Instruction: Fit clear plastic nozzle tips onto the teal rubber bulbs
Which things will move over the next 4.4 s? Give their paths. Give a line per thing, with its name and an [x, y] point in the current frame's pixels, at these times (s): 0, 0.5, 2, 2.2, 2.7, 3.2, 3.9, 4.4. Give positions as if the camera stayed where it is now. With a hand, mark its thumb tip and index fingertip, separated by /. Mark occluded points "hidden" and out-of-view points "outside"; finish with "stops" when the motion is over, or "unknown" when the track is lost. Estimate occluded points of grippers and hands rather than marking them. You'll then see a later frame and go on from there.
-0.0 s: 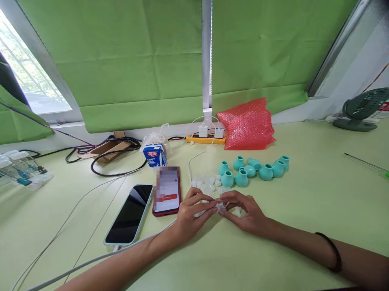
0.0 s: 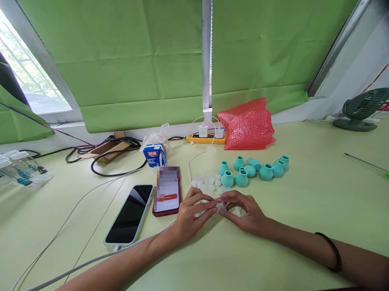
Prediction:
teal rubber bulb: [227, 179] [227, 179] [227, 179] [227, 179] [227, 179] [227, 179] [229, 197] [226, 216]
clear plastic connector tube: [220, 207] [221, 207] [217, 206] [217, 206] [213, 217] [207, 197] stops
left hand: [215, 209]/[220, 207] [215, 209]/[219, 207] [212, 213]/[214, 195] [219, 216]/[216, 196] [228, 225]/[225, 222] [218, 204]/[216, 191] [211, 197]/[209, 190] [210, 194]/[211, 190]
right hand: [222, 213]/[219, 200] [222, 214]/[219, 201] [222, 213]/[218, 200] [223, 213]/[220, 201] [225, 223]/[221, 216] [231, 185]/[233, 171] [230, 203]/[231, 195] [224, 221]/[216, 211]

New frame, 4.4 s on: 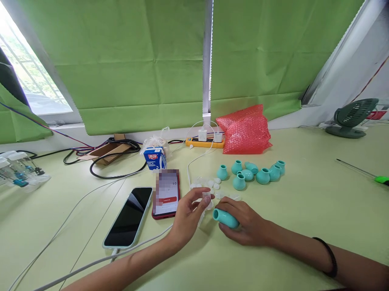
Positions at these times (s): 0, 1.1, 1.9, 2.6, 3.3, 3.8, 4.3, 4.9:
teal rubber bulb: [226, 218] [232, 224] [224, 225] [223, 225] [193, 216] [207, 225] [204, 222] [205, 227]
clear plastic connector tube: [206, 199] [209, 219] [210, 217] [202, 205] [194, 192] [215, 210] [212, 214] [213, 218]
left hand: [210, 197]/[211, 193] [223, 223]/[205, 227] [207, 202]/[202, 218] [212, 211]/[204, 223] [194, 185]/[201, 190] [219, 216]/[221, 220] [218, 216]/[215, 228] [219, 220]/[215, 233]
right hand: [223, 223]/[216, 213] [223, 236]/[220, 215] [213, 226]/[213, 221] [211, 239]/[212, 231] [217, 209]/[208, 195] [218, 209]/[213, 205] [222, 210]/[218, 201] [220, 215]/[220, 213]

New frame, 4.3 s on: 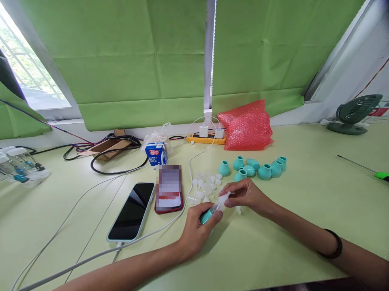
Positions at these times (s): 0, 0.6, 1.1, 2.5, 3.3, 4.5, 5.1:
teal rubber bulb: [207, 217] [208, 221] [208, 226] [226, 157] stops
clear plastic connector tube: [215, 209] [216, 212] [217, 216] [228, 149] stops
translucent cone nozzle tip: [223, 199] [222, 206] [225, 210] [228, 143] stops
clear plastic connector tube: [237, 194] [237, 194] [237, 194] [237, 194] [236, 193] [216, 204] [215, 206]
left hand: [221, 210]/[218, 222] [222, 214]/[218, 227] [224, 221]/[222, 226] [215, 218]/[222, 217] [217, 217]/[223, 223] [217, 210]/[216, 202] [218, 209]/[217, 201]
right hand: [226, 205]/[221, 196] [223, 210]/[223, 207] [226, 215]/[226, 213] [227, 146]/[226, 138] [242, 195]/[236, 195] [225, 202]/[223, 203] [224, 203]/[221, 198]

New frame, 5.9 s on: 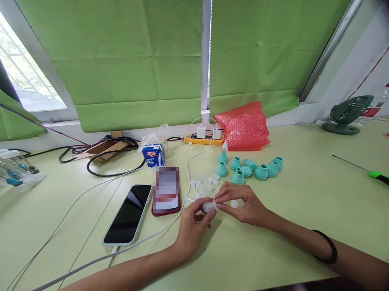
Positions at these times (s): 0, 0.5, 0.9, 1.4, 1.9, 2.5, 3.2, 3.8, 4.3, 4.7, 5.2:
teal rubber bulb: [238, 177] [238, 177] [238, 177] [238, 177] [238, 177] [238, 177] [238, 177] [238, 180] [221, 212] [208, 220] [208, 219]
clear plastic connector tube: [210, 207] [212, 207] [213, 210] [214, 209] [214, 211] [240, 169] [240, 166] [239, 170] [235, 195] [221, 208] [217, 210]
left hand: [215, 211]/[214, 201] [215, 212]/[215, 201] [216, 215]/[219, 205] [217, 214]/[218, 205] [218, 216]/[218, 204] [213, 215]/[217, 215] [212, 218]/[220, 220] [212, 220]/[221, 221] [219, 219]/[210, 196] [219, 220]/[214, 208] [216, 218]/[212, 213]
right hand: [219, 207]/[214, 205] [218, 207]/[212, 198] [218, 211]/[214, 209] [216, 202]/[218, 214] [216, 209]/[216, 211] [237, 167]/[245, 171] [233, 165]/[242, 169] [231, 169]/[234, 169] [222, 191]/[230, 196] [220, 197]/[226, 211] [214, 200]/[222, 213]

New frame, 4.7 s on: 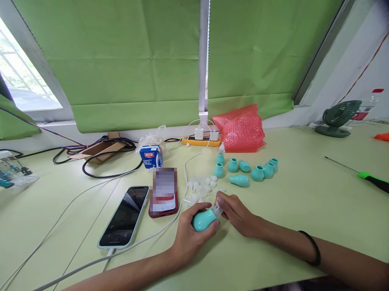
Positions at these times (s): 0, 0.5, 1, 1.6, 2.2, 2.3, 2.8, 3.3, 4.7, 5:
teal rubber bulb: [204, 220] [205, 219] [206, 221] [200, 217] [198, 216] [198, 216] [198, 217] [201, 219] [240, 149] [236, 152]
clear plastic connector tube: [218, 209] [214, 211] [214, 215] [211, 207] [211, 208] [211, 208] [211, 210] [213, 211] [251, 138] [243, 143]
translucent cone nozzle tip: [231, 206] [231, 206] [231, 206] [231, 206] [228, 201] [225, 193] [218, 205] [219, 209] [256, 133] [246, 138]
left hand: [216, 221]/[211, 209] [213, 219]/[209, 214] [216, 222]/[212, 219] [213, 214]/[210, 208] [212, 214]/[208, 212] [212, 213]/[208, 211] [213, 213]/[209, 212] [215, 217]/[212, 213] [210, 222]/[214, 207] [210, 225]/[218, 217]
right hand: [216, 198]/[222, 212] [211, 201]/[219, 214] [211, 204]/[216, 216] [218, 188]/[215, 188] [232, 203]/[227, 204] [227, 198]/[224, 197] [223, 207]/[222, 206] [224, 211]/[223, 212] [256, 130]/[255, 135] unknown

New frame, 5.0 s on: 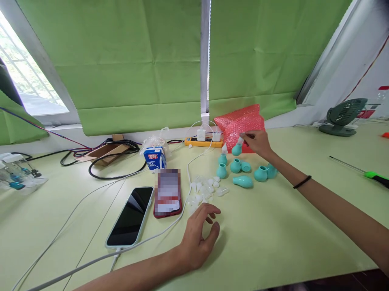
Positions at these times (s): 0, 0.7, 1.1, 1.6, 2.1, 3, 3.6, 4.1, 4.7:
teal rubber bulb: [239, 153] [232, 158] stops
clear plastic connector tube: [246, 144] [233, 150] stops
translucent cone nozzle tip: [249, 139] [235, 145] stops
clear plastic connector tube: [222, 192] [222, 192] [225, 193] [228, 195] [219, 215] [215, 210] [213, 210] [215, 208] [215, 204]
left hand: [215, 225]/[222, 216] [215, 225]/[224, 222] [218, 230]/[227, 233] [218, 222]/[219, 216] [220, 220]/[218, 215] [218, 213]/[215, 206] [218, 211]/[216, 206] [218, 210]/[216, 205] [215, 210]/[213, 201]

